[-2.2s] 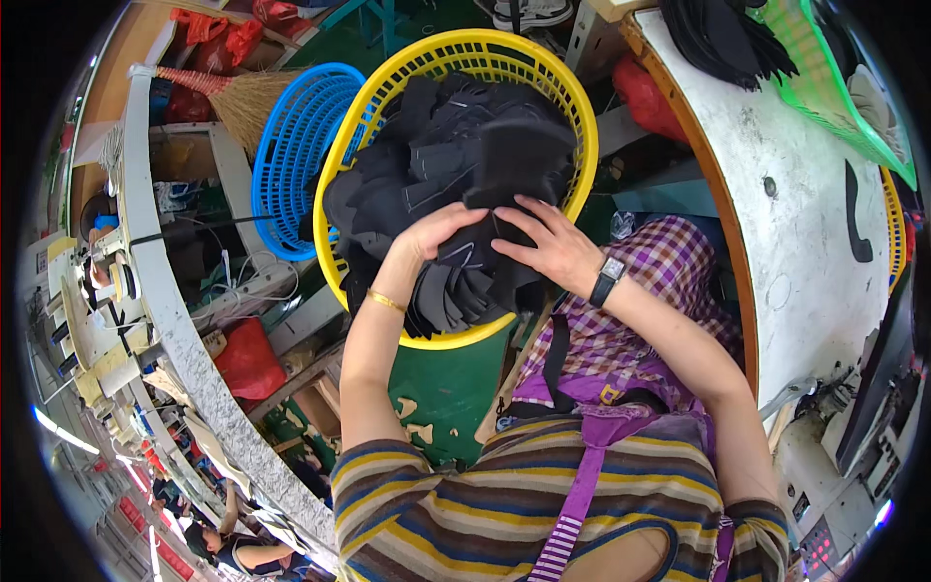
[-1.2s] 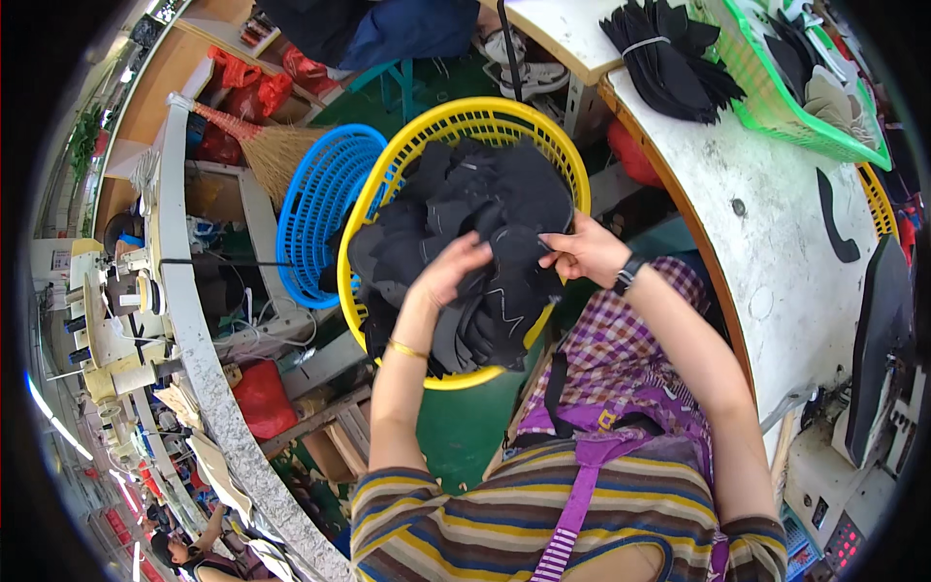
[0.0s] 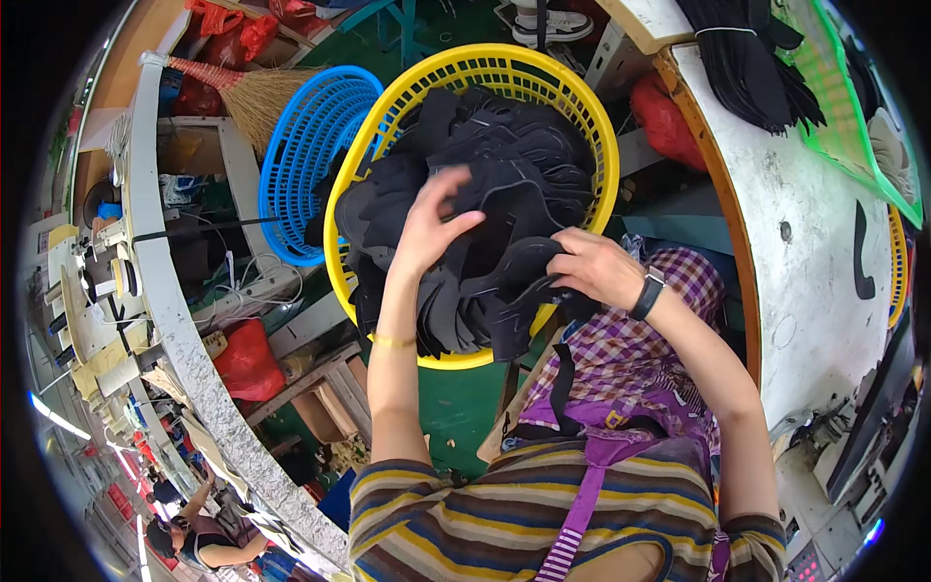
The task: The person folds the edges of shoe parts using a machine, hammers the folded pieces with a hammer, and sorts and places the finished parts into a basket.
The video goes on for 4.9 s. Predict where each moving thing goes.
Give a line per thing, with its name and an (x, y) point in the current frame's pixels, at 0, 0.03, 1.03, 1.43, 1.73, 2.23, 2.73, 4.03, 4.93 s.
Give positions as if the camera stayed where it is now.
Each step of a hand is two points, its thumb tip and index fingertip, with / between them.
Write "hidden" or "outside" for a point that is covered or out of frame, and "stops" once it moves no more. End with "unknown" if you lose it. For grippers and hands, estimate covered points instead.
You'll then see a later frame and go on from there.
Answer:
stack of black fabric shoe uppers: (527, 279) (526, 280) (607, 312) (580, 295) (503, 311) (537, 293) (572, 320) (501, 303) (761, 241)
left hand: (491, 215)/(487, 190) (484, 194)/(473, 170) (531, 228)/(526, 205) (480, 236)/(462, 223) (490, 276)/(497, 254) (376, 196)/(364, 191) (519, 251)/(527, 242) (397, 182)/(377, 181) (577, 215)/(583, 200)
right hand: (554, 283)/(552, 266) (554, 288)/(554, 272) (639, 334)/(624, 282) (600, 256)/(596, 238) (540, 301)/(528, 281) (570, 270)/(575, 245) (591, 309)/(588, 233) (549, 278)/(552, 254) (830, 231)/(843, 202)

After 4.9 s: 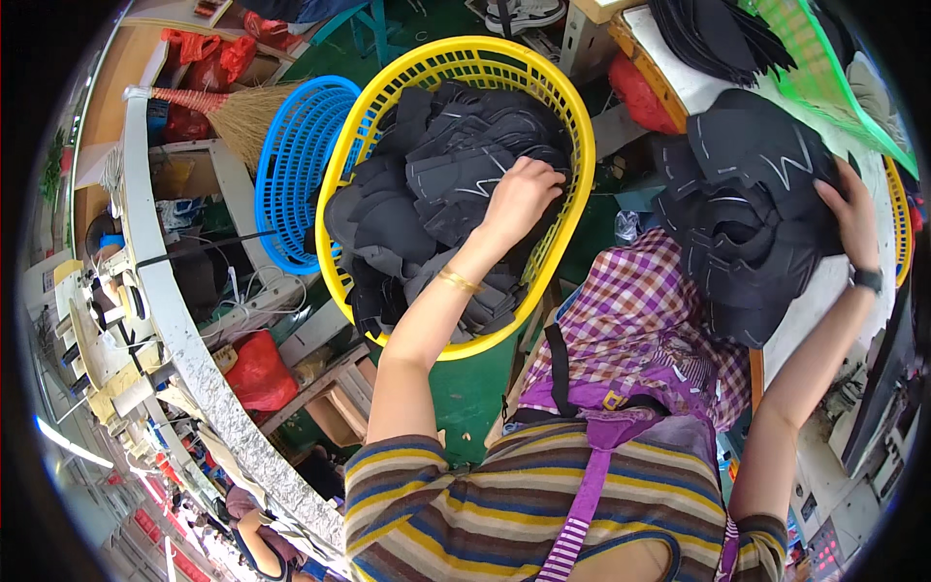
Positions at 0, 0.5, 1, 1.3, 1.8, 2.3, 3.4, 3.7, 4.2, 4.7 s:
stack of black fabric shoe uppers: (754, 204) (783, 192) stops
stack of black fabric shoe uppers: hidden (474, 190) (482, 225) (507, 242) (526, 313) (520, 289) (519, 255) (508, 324) (576, 287) (590, 367)
left hand: (556, 195)/(561, 179) (516, 208)/(523, 199) (409, 232)/(402, 227) (306, 274)/(299, 266) (549, 175)/(551, 159) (526, 245)/(524, 226) (251, 272)/(270, 258) (539, 246)/(555, 221) (452, 342)/(442, 299) (677, 321)/(698, 297)
right hand: (823, 186)/(834, 155) (775, 188)/(775, 161) (556, 213)/(555, 210) (556, 220)/(553, 213) (541, 296)/(522, 280) (524, 227)/(532, 233) (557, 232)/(549, 211) (560, 300)/(541, 202) (672, 272)/(649, 247) (680, 342)/(682, 279)

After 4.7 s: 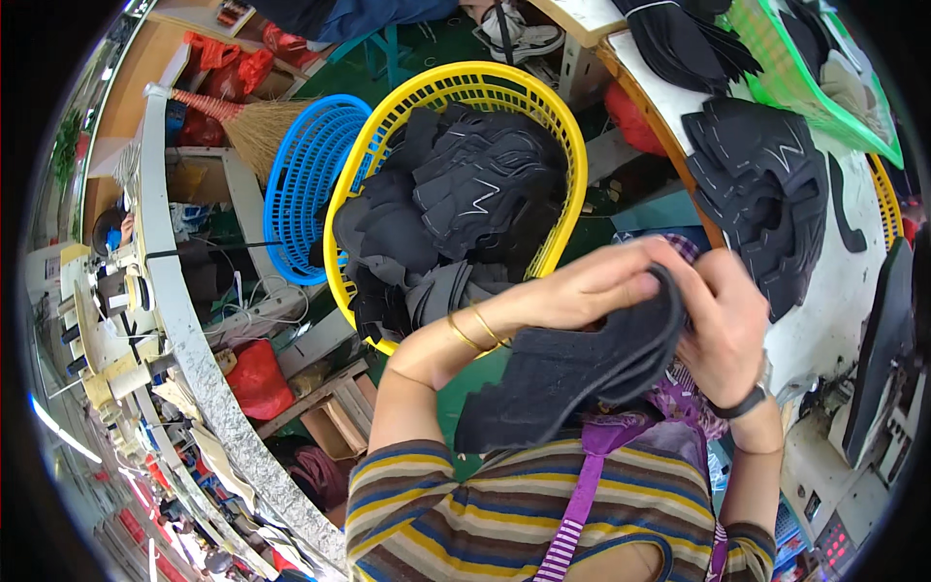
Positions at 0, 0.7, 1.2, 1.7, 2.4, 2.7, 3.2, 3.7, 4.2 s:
stack of black fabric shoe uppers: (582, 364) (770, 229) (746, 202) stops
stack of black fabric shoe uppers: hidden (486, 190) (536, 239) (534, 193) (551, 292) (554, 281) (573, 212) (539, 246) (554, 209)
left hand: (656, 297)/(676, 277) (529, 190)/(520, 178) (541, 268)/(530, 252) (297, 232)/(299, 227) (534, 175)/(531, 162) (484, 198)/(479, 195) (454, 224)/(472, 204) (538, 242)/(517, 187) (364, 205)/(385, 213)
right hand: (664, 322)/(657, 256) (816, 173)/(831, 142) (534, 252)/(552, 242) (616, 198)/(616, 184) (568, 268)/(558, 242) (576, 237)/(569, 226) (578, 200)/(584, 157) (547, 199)/(555, 165) (616, 181)/(617, 162)

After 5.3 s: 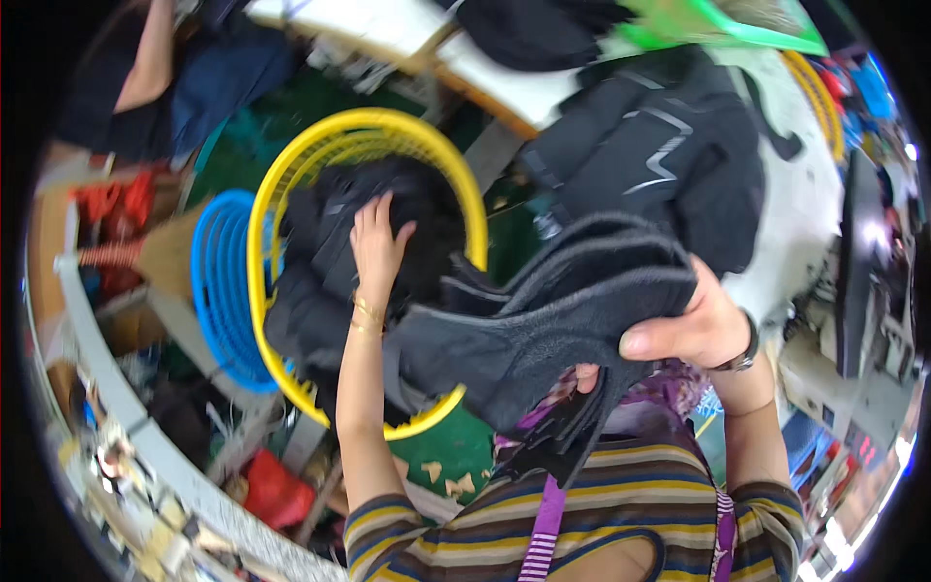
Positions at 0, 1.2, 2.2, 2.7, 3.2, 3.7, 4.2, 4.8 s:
stack of black fabric shoe uppers: (560, 327) (667, 155) stops
stack of black fabric shoe uppers: hidden (440, 298) (455, 335) (475, 288) (457, 307) (443, 288) (459, 323) (456, 290)
left hand: (403, 219)/(387, 195) (444, 313)/(426, 300) (418, 279)/(418, 279) (402, 245)/(394, 237) (430, 301)/(412, 292) (351, 421)/(354, 410) (444, 252)/(437, 233) (416, 301)/(397, 290)
right hand: (606, 357)/(550, 267) (446, 322)/(483, 313) (441, 300)/(439, 290) (466, 241)/(466, 231) (448, 298)/(445, 255) (461, 261)/(444, 229) (472, 307)/(452, 253) (439, 286)/(447, 227)

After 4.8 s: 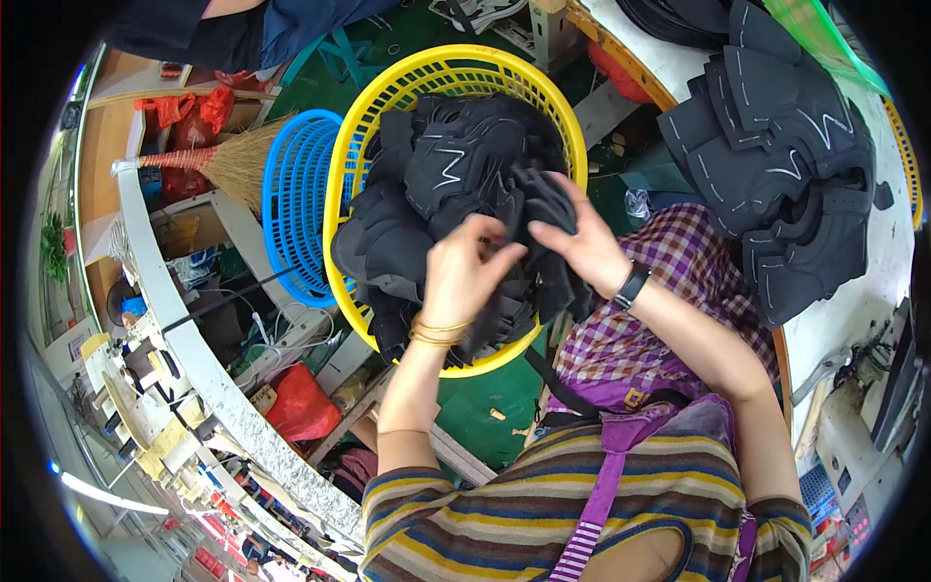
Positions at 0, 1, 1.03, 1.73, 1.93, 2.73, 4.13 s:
stack of black fabric shoe uppers: (550, 240) (532, 204) (532, 204) (608, 260) (743, 309) (797, 175) (795, 166)
left hand: (506, 243)/(488, 227) (357, 262)/(365, 241) (310, 268)/(320, 245) (620, 243)/(645, 226) (788, 276)/(829, 263) (465, 118)/(461, 120) (356, 306)/(355, 288)
right hand: (535, 231)/(551, 175) (596, 185)/(593, 131) (603, 179)/(601, 131) (696, 264)/(671, 193) unknown

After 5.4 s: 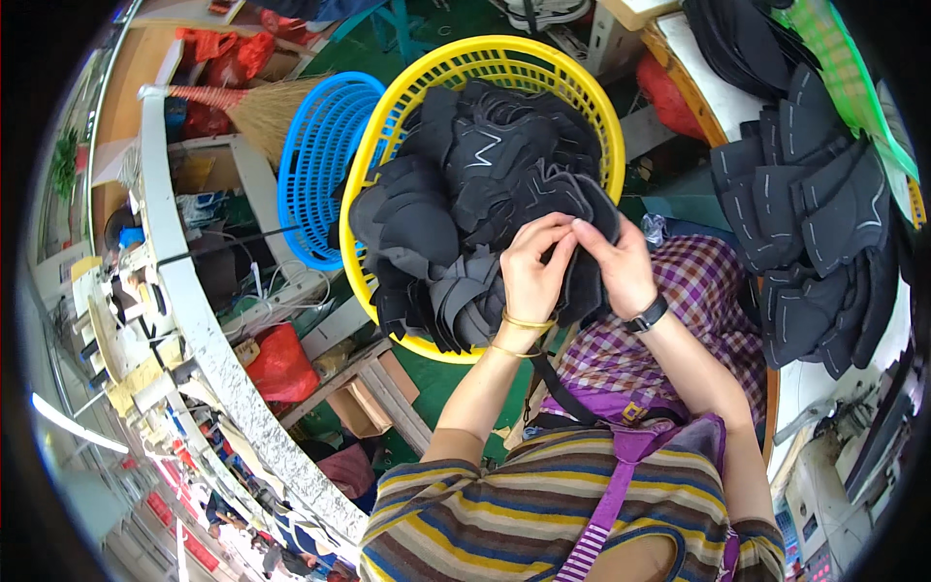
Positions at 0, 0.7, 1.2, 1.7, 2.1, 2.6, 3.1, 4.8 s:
stack of black fabric shoe uppers: (570, 233) (599, 221) (512, 211) (527, 220) (621, 202) (634, 306) (667, 181) (841, 242)
left hand: (570, 237)/(567, 229) (334, 252)/(343, 240) (313, 151)/(348, 118) (445, 153)/(471, 132) (182, 197)/(196, 182) (621, 340)/(641, 324) (492, 498)/(514, 487) (512, 127)/(506, 111)
right hand: (582, 224)/(575, 202) (616, 176)/(599, 167) (591, 160)/(548, 162) (603, 217)/(577, 107) (674, 225)/(682, 134) (655, 213)/(636, 135) (692, 131)/(675, 90) unknown

